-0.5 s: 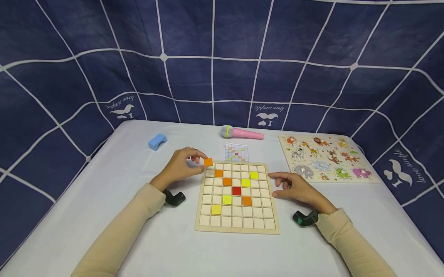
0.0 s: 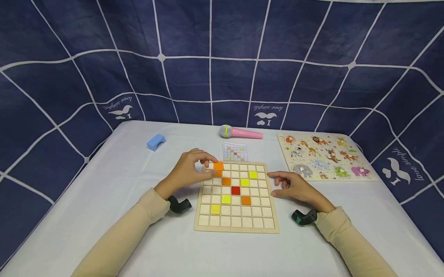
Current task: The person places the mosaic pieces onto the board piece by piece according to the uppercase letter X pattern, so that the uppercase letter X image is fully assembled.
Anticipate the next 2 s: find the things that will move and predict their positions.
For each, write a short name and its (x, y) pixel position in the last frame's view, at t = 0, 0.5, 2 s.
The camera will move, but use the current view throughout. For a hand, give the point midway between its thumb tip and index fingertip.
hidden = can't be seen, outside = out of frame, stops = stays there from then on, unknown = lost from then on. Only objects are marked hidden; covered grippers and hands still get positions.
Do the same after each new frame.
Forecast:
orange square mosaic tile: (219, 166) (232, 175) hidden
left hand: (213, 169) (227, 179) unknown

